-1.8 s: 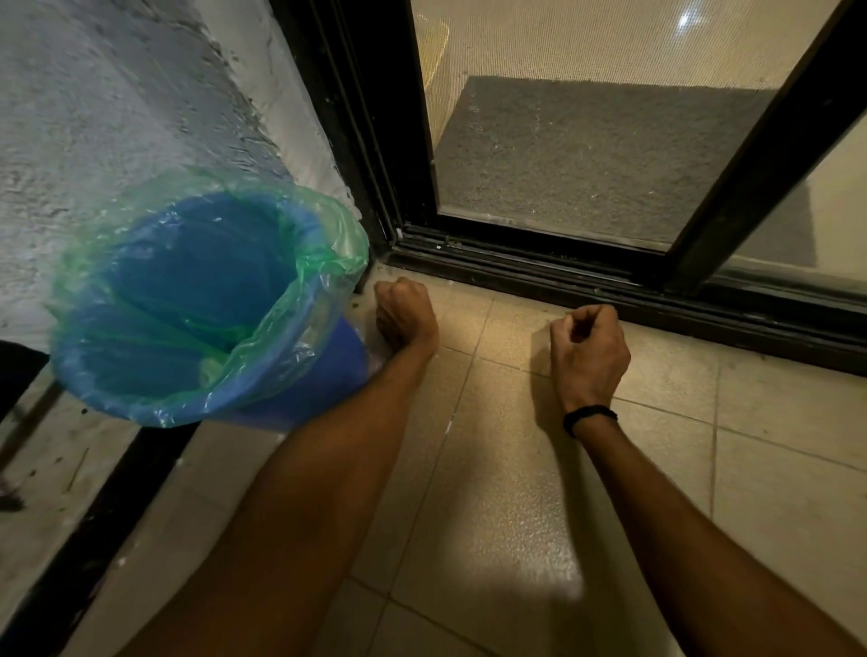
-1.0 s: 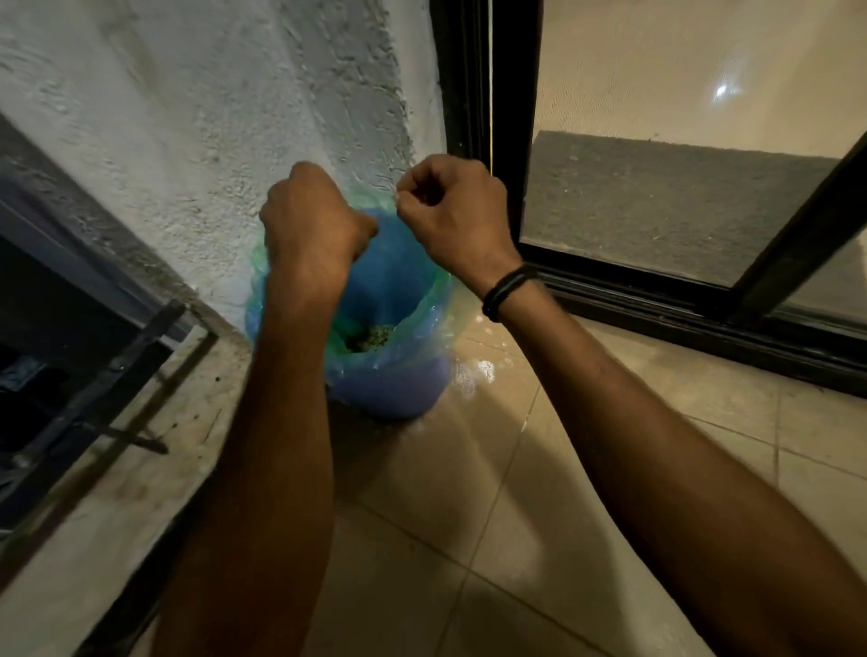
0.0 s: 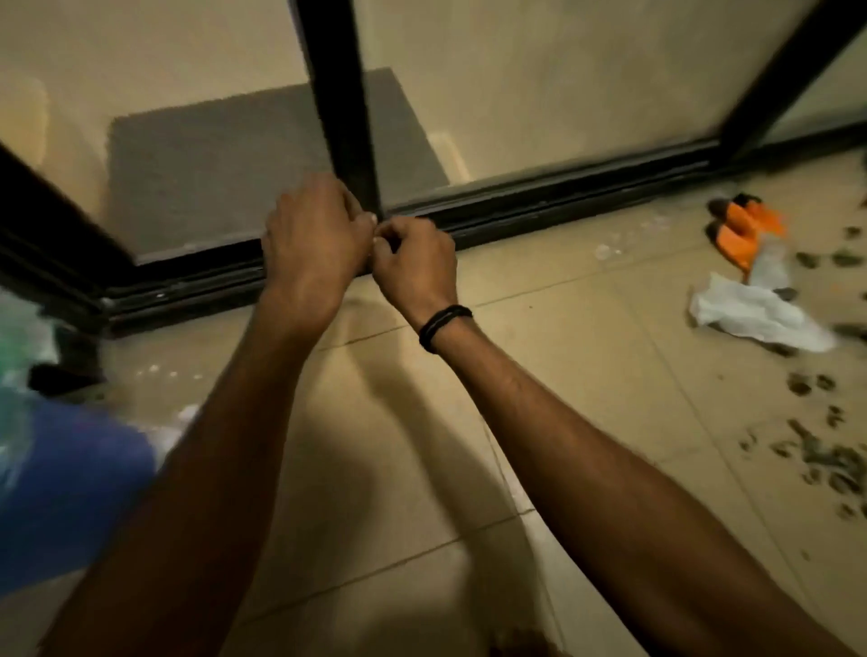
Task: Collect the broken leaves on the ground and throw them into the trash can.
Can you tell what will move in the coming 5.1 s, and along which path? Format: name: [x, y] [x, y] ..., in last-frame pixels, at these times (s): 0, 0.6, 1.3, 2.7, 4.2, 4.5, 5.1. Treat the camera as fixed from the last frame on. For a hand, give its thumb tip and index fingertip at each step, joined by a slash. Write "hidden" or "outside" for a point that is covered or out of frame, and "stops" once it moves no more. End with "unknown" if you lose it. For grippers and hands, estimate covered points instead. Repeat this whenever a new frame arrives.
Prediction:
handful of dried green leaves: [829, 461] [829, 461] [829, 461] [793, 436] hidden [819, 413] [843, 463]
handful of dried green leaves: hidden [825, 378] [825, 378] [820, 391] [767, 344] [751, 345] [782, 395]
left hand: [369, 211]/[360, 216] [518, 306]/[533, 317] [532, 302]/[529, 299] [818, 400]/[824, 377] [762, 350]/[767, 353] [744, 347]/[763, 342] [811, 371]/[798, 394]
right hand: [377, 239]/[368, 247] [629, 370]/[620, 369] [600, 354]/[590, 356] [818, 443]/[813, 432] [829, 391]/[813, 379] [857, 406]/[846, 401] outside

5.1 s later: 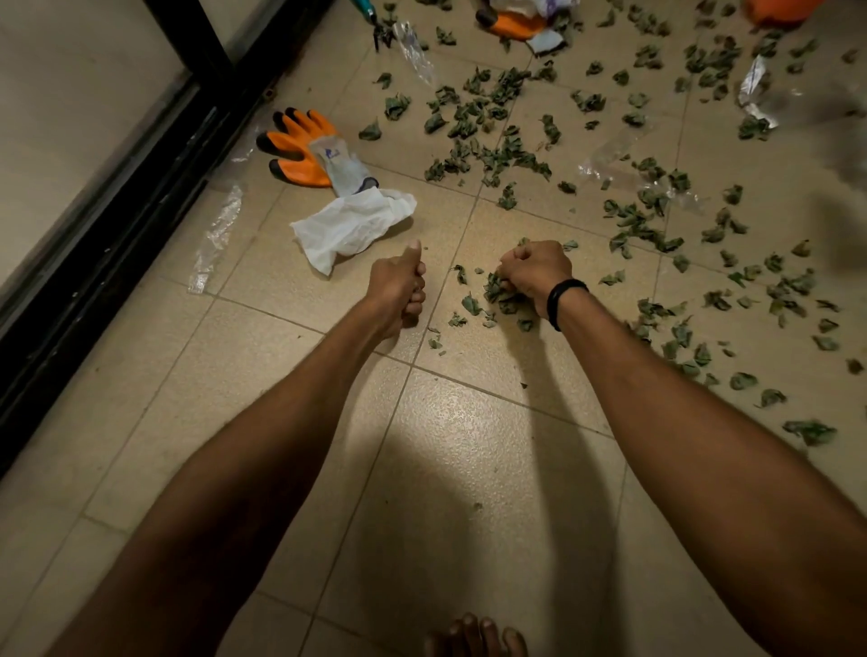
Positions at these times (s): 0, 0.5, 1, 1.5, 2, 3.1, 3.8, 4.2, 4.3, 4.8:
handful of dried green leaves: [501, 284] [527, 296] [556, 300] [548, 303] [555, 306] hidden [552, 323] [523, 296] [519, 293] [559, 287]
handful of dried green leaves: [422, 280] [469, 293] [451, 272] [456, 271] [461, 270] [458, 322] [480, 300] [494, 288] [497, 285] [513, 299]
left hand: [418, 246]/[425, 274] [470, 280]/[464, 275] [437, 280]/[453, 276] [435, 284]/[450, 288] [471, 272]/[447, 260] [475, 320]/[451, 294] [439, 279]/[429, 274] [478, 274]/[474, 296] [483, 264]/[473, 296] [509, 291]/[494, 279]
right hand: [511, 273]/[506, 274] [525, 289]/[530, 290] [557, 286]/[551, 276] [536, 313]/[555, 317] [567, 303]/[559, 303] [528, 310]/[541, 315] [543, 307]/[542, 303] [514, 294]/[521, 289] [503, 298]/[511, 288] [542, 293]/[541, 296]

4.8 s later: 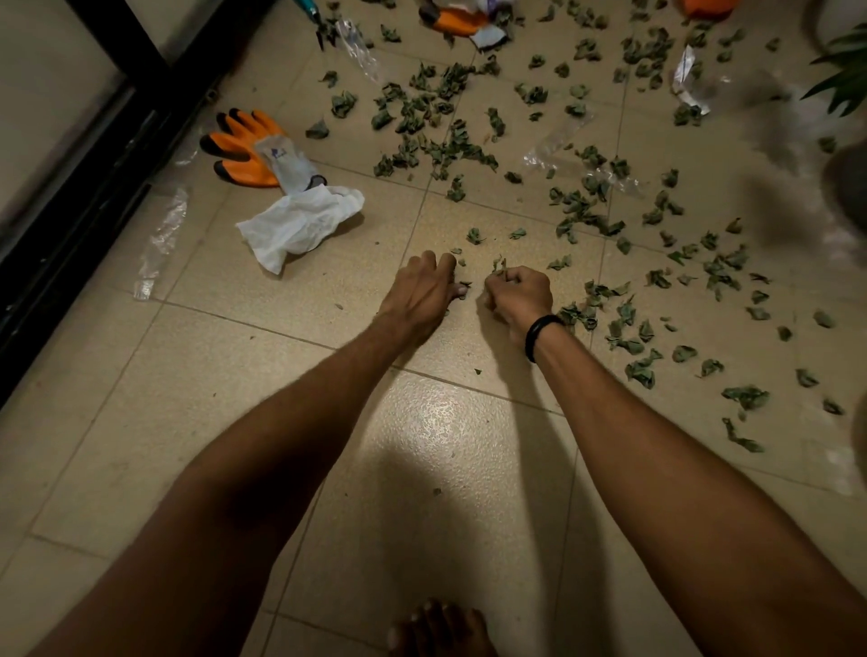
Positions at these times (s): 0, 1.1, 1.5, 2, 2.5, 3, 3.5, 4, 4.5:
handful of dried green leaves: [503, 272] [486, 238] [480, 239] [519, 268] [483, 281] [508, 292] [467, 275] [502, 285] hidden
left hand: [460, 281]/[445, 270] [433, 243]/[428, 273] [456, 284]/[444, 273] [426, 241]/[422, 253] [409, 260]/[416, 262] [439, 294]/[426, 300] [392, 260]/[405, 265] [452, 301]/[438, 297] [368, 262]/[381, 257]
right hand: [491, 280]/[490, 283] [495, 244]/[492, 237] [483, 239]/[479, 248] [521, 249]/[521, 253] [487, 281]/[487, 285] [501, 278]/[484, 266] [464, 283]/[470, 281] [500, 269]/[497, 266] [467, 264]/[465, 277]

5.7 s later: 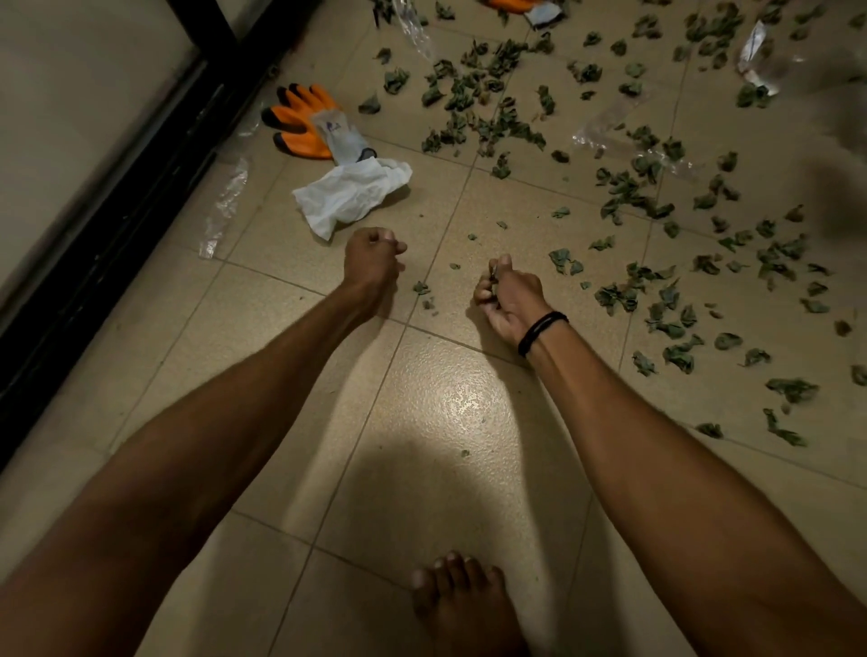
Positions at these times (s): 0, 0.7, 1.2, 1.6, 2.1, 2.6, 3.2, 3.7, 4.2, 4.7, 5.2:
handful of dried green leaves: [493, 283] [468, 280] [450, 277] [368, 274] [31, 387] outside outside outside outside hidden hidden
left hand: [385, 236]/[394, 239] [391, 276]/[378, 281] [366, 263]/[367, 272] [274, 249]/[280, 280] outside unknown
right hand: [503, 262]/[487, 269] [425, 303]/[424, 306] [447, 279]/[441, 284] [353, 265]/[356, 266] [21, 381]/[7, 384] unknown

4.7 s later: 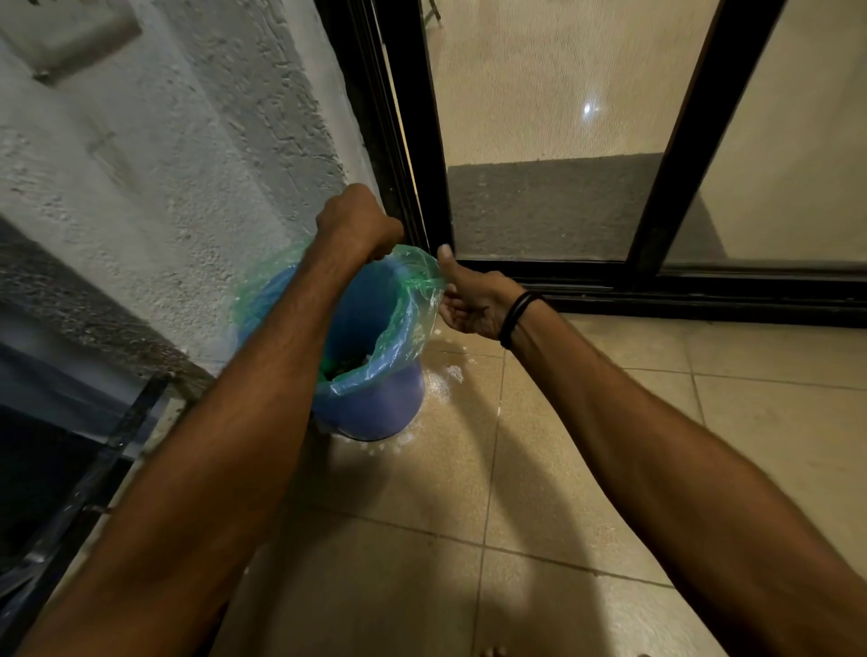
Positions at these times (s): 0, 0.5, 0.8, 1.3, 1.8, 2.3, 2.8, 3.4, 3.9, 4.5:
left hand: [393, 227]/[379, 236] [402, 225]/[387, 229] [490, 213]/[474, 222] [824, 326]/[782, 337] outside outside outside outside outside outside
right hand: [436, 264]/[440, 288] [441, 298]/[446, 305] [510, 286]/[515, 301] [844, 411]/[846, 419] outside outside outside outside outside outside

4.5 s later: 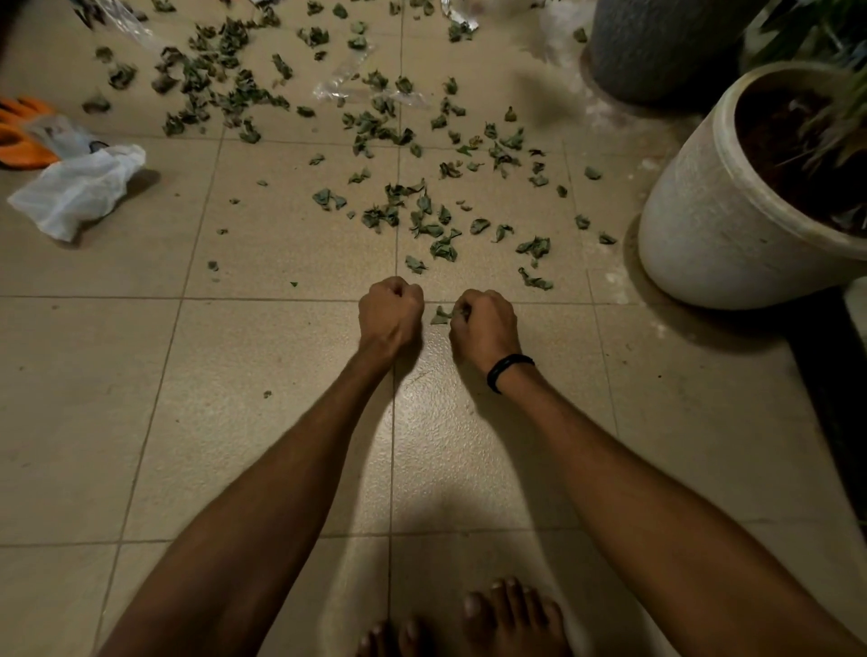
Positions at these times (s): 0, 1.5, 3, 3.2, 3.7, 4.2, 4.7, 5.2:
handful of crumpled leaf pieces: [458, 313] [456, 279] [541, 256] [535, 257] [542, 254] [545, 215] [569, 208] [592, 211]
handful of crumpled leaf pieces: hidden [442, 265] [451, 214] [453, 211] [452, 219] [463, 171] [548, 162] [544, 182]
left hand: [407, 292]/[415, 306] [422, 274]/[437, 279] [424, 234]/[419, 252] [429, 228]/[429, 229] [440, 249]/[437, 248] [432, 234]/[433, 219] [500, 195]/[480, 236] [509, 228]/[493, 223]
right hand: [468, 311]/[461, 313] [456, 294]/[455, 288] [539, 277]/[541, 284] [539, 280]/[540, 281] [549, 265]/[536, 271] [529, 240]/[546, 247] [549, 250]/[538, 255] [557, 259]/[558, 248]

